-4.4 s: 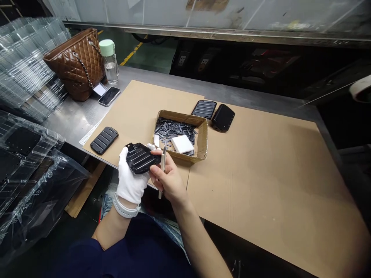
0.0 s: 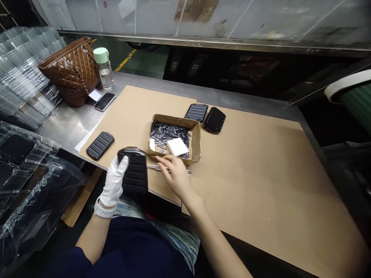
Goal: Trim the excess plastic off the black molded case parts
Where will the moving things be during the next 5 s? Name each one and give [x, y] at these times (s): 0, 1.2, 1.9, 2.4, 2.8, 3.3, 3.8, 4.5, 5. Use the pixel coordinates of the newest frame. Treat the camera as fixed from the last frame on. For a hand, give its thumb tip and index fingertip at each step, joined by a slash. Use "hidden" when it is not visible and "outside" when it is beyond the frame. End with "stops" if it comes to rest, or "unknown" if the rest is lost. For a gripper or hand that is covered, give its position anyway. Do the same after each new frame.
black ribbed plastic case part: hidden [124, 152] [113, 173] [122, 169] [123, 148] [114, 150] [106, 153] stops
black ribbed plastic case part: [214, 120] [214, 120] [214, 120] [214, 120] [214, 120] [230, 112] [181, 186] [141, 160] [129, 154]
slim utility knife: [168, 169] [175, 164] stops
white square block: [177, 147] [151, 157] [178, 130] [177, 136] stops
right hand: [161, 159]/[158, 154] [149, 157]/[148, 142] [171, 131]/[175, 119] [197, 144]/[205, 132] [220, 142]/[226, 132] [224, 115]/[230, 113] [176, 157]/[169, 156] [145, 174]/[150, 153] [147, 169]/[144, 165]

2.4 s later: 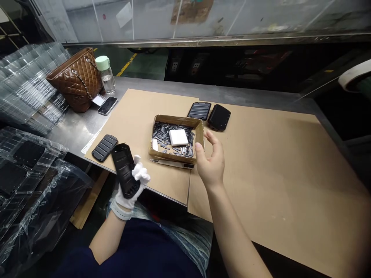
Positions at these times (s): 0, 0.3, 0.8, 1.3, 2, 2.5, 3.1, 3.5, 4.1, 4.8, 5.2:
black ribbed plastic case part: [125, 170] [127, 151] [118, 152] [111, 154] stops
black ribbed plastic case part: [219, 117] [219, 117] [233, 112] [183, 186] [143, 162] [131, 156] [117, 151] [129, 156] [132, 159] stops
slim utility knife: [172, 164] [172, 164] [172, 164] [172, 164] [172, 164] [172, 164] [169, 164] [166, 164] [157, 164] [153, 167] [146, 170]
left hand: [130, 159]/[137, 157] [125, 160]/[130, 152] [134, 156]/[131, 149] [181, 181]/[204, 198] [148, 180]/[141, 174] [134, 157]/[141, 153] [102, 146]/[119, 134] [118, 148]/[126, 143] [122, 150]/[128, 144] [123, 153]/[130, 148] [127, 154]/[129, 151]
right hand: [198, 145]/[206, 132] [223, 142]/[229, 132] [227, 115]/[233, 112] [177, 157]/[170, 157] [147, 174]/[152, 154] [149, 170]/[146, 166] [168, 166]/[166, 162] unknown

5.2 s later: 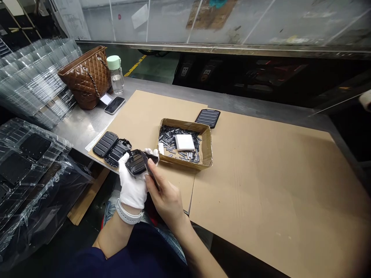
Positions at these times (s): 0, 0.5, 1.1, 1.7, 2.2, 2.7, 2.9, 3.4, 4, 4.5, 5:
black ribbed plastic case part: [140, 162] [139, 159] [144, 163] [144, 164] [142, 163] [139, 163] [139, 163] [139, 163] [140, 162] [144, 165] [144, 170]
slim utility knife: [152, 173] [137, 171] [168, 166] [166, 168] [165, 166] [153, 173] [142, 174] [159, 164] [160, 175] [168, 169] [171, 170]
left hand: [133, 155]/[135, 152] [124, 150]/[136, 144] [132, 152]/[144, 149] [133, 155]/[142, 152] [132, 152]/[141, 149] [129, 156]/[134, 151] unknown
right hand: [147, 178]/[145, 158] [143, 180]/[132, 165] [152, 166]/[153, 161] [150, 171]/[155, 167] [162, 172]/[166, 152] [149, 178]/[147, 159] [144, 181]/[137, 165] [155, 172]/[156, 153] [144, 175]/[148, 155] [152, 171]/[153, 168] [164, 171]/[164, 150]

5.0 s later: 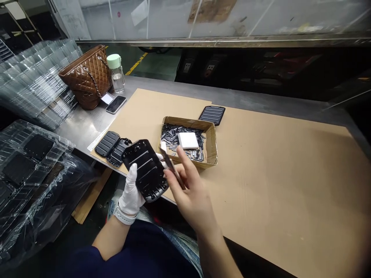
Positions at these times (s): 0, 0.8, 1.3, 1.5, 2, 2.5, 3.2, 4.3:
slim utility knife: [173, 169] [161, 177] [163, 172] [151, 167] [152, 166] [173, 165] [191, 177] [194, 178]
left hand: [133, 161]/[150, 157] [139, 169]/[152, 165] [138, 169]/[147, 163] [146, 172]/[153, 165] [142, 172]/[149, 164] [158, 173]/[153, 158] [155, 172]/[152, 173] unknown
right hand: [166, 171]/[165, 149] [152, 174]/[145, 154] [158, 172]/[150, 151] [152, 171]/[145, 149] [153, 172]/[145, 152] [157, 158]/[157, 168] [175, 168]/[173, 165] [164, 165]/[162, 157]

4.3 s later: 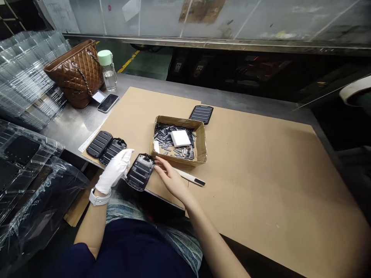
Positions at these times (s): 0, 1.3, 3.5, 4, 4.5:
black ribbed plastic case part: [140, 171] [198, 212] [178, 220] outside hidden
right hand: [157, 164]/[155, 156] [202, 249]/[198, 248] outside outside unknown

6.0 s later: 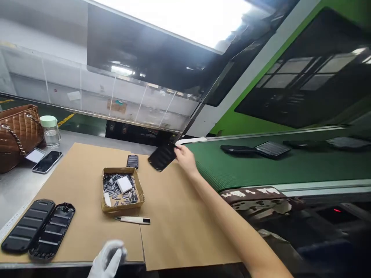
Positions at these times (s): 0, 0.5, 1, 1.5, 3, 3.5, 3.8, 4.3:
black ribbed plastic case part: [162, 156] [115, 227] [111, 229] [100, 236] [102, 246] [100, 250] stops
slim utility knife: [133, 220] [133, 220] [133, 220] [133, 220] [121, 245] [114, 243] [115, 242] [113, 246]
left hand: [119, 245]/[121, 241] [112, 221]/[127, 218] [107, 221]/[122, 213] [98, 234]/[101, 221] [86, 228]/[107, 216] [85, 233]/[99, 219] [84, 233]/[102, 220] [84, 232]/[105, 221]
right hand: [173, 147]/[170, 148] [127, 225]/[122, 200] [123, 260]/[124, 207] [107, 256]/[113, 213] [119, 225]/[108, 217] [108, 245]/[100, 222] [109, 244]/[101, 222] [109, 247]/[100, 227]

